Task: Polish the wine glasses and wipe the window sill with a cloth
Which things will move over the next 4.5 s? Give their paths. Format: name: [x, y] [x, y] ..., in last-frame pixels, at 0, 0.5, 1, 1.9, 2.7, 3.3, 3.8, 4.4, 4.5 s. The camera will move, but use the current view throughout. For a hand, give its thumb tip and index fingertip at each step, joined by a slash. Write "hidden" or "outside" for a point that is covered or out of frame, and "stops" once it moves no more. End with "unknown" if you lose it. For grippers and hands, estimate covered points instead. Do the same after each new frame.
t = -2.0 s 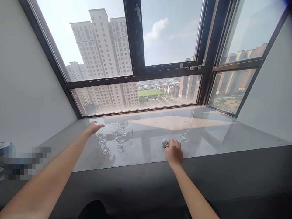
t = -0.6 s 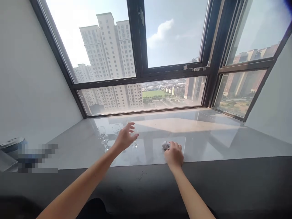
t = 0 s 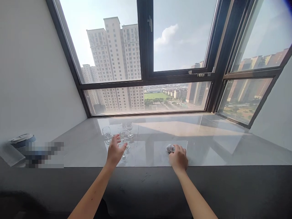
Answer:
grey cloth: [171, 149] [170, 149] [170, 149] [144, 138] [148, 137] [146, 135] [151, 142] [153, 136] [155, 137]
clear wine glass: [122, 145] [122, 146] [147, 142] [144, 144] [146, 144] stops
left hand: [126, 143]/[120, 135] [126, 151]/[125, 149] [148, 146]/[148, 145] [147, 148]/[148, 149] stops
right hand: [176, 152]/[173, 147] [176, 152]/[173, 148] [175, 152]/[173, 147] [146, 141]/[144, 138] [149, 129]/[150, 126] [147, 136]/[149, 130] [152, 138]/[154, 137] [152, 136]/[156, 133] [154, 137]/[157, 133]

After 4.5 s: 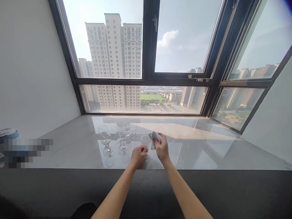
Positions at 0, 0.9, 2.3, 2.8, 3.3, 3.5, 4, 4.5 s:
grey cloth: [155, 138] [150, 146] [153, 144] [153, 145] [154, 145] [151, 137] [147, 134] [156, 144]
clear wine glass: [145, 144] [141, 143] [139, 146] [139, 146] [144, 144] [144, 144] [145, 145] [146, 145]
left hand: [147, 149]/[148, 151] [144, 145]/[144, 143] [147, 146]/[147, 149] [146, 146]/[147, 148] [147, 148]/[147, 152] stops
right hand: [154, 138]/[157, 134] [151, 146]/[152, 141] [155, 143]/[155, 140] [155, 144]/[155, 141] [154, 144]/[155, 140] [152, 140]/[154, 134] [148, 137]/[149, 130] [156, 144]/[158, 138]

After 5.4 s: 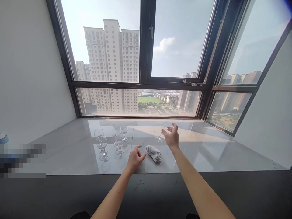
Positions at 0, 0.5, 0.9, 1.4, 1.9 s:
clear wine glass: [162, 133] [171, 135] stops
left hand: [145, 154]/[142, 147] [146, 154]/[144, 150] [139, 150]/[138, 153] [128, 147]/[116, 143] unknown
right hand: [163, 129]/[172, 123] [168, 131]/[176, 126] [150, 152]/[151, 142] [153, 152]/[155, 141] [154, 151]/[155, 141]

